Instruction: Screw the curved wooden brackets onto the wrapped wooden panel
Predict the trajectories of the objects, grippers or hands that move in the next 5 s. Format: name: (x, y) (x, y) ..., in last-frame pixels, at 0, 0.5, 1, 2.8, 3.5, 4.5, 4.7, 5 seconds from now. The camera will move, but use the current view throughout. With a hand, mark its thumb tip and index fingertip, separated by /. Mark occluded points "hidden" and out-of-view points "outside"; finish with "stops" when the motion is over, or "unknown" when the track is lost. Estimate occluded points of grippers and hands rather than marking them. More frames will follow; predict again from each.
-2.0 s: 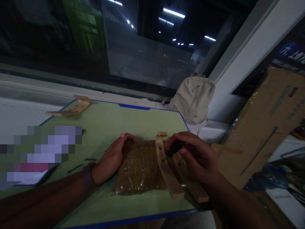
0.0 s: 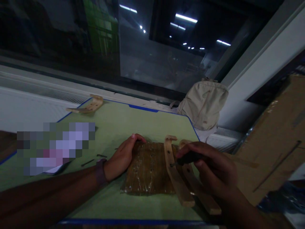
black-handled screwdriver: (187, 158) (186, 157) (185, 154) (187, 160) (175, 166) (174, 163) (182, 162) (177, 162)
left hand: (136, 133)/(145, 144) (137, 133)/(145, 144) (149, 144)/(151, 143) unknown
right hand: (194, 161)/(191, 144) (193, 158)/(190, 143) (186, 158)/(184, 140) (179, 166)/(186, 151) (184, 171)/(179, 150) (179, 164)/(180, 148) (175, 162)/(185, 148) (179, 161)/(182, 148)

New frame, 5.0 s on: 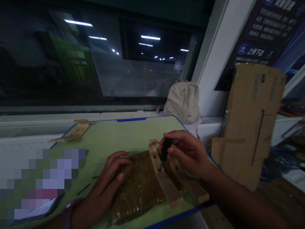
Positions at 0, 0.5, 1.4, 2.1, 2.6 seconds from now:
black-handled screwdriver: (165, 151) (168, 151) (156, 152) (164, 160) (164, 162)
left hand: (122, 171)/(131, 167) (123, 168)/(131, 167) (126, 163)/(129, 158) (122, 168)/(125, 161) (122, 161)/(127, 159)
right hand: (167, 150)/(165, 138) (167, 155)/(171, 139) (155, 153)/(145, 151) (170, 163)/(163, 162) (171, 165)/(161, 161)

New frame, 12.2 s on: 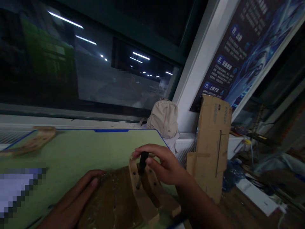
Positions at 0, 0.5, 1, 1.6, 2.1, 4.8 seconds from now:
black-handled screwdriver: (142, 165) (150, 164) (147, 164) (146, 166) (149, 165) hidden
right hand: (145, 162)/(136, 153) (150, 168)/(149, 154) (151, 167)/(151, 154) (150, 167)/(154, 157) (149, 167)/(156, 155) unknown

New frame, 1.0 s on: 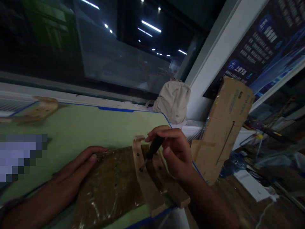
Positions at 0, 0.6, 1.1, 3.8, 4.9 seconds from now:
right hand: (159, 152)/(159, 138) (157, 152)/(165, 141) (156, 152)/(166, 139) unknown

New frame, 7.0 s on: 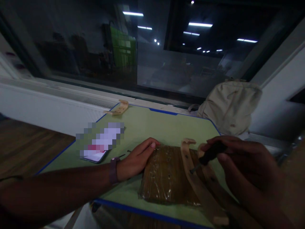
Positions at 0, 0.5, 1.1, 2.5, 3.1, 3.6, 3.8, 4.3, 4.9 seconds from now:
black-handled screwdriver: hidden (215, 156) (217, 159) (215, 157) (214, 157) (210, 158) (214, 157) (215, 156) (220, 163)

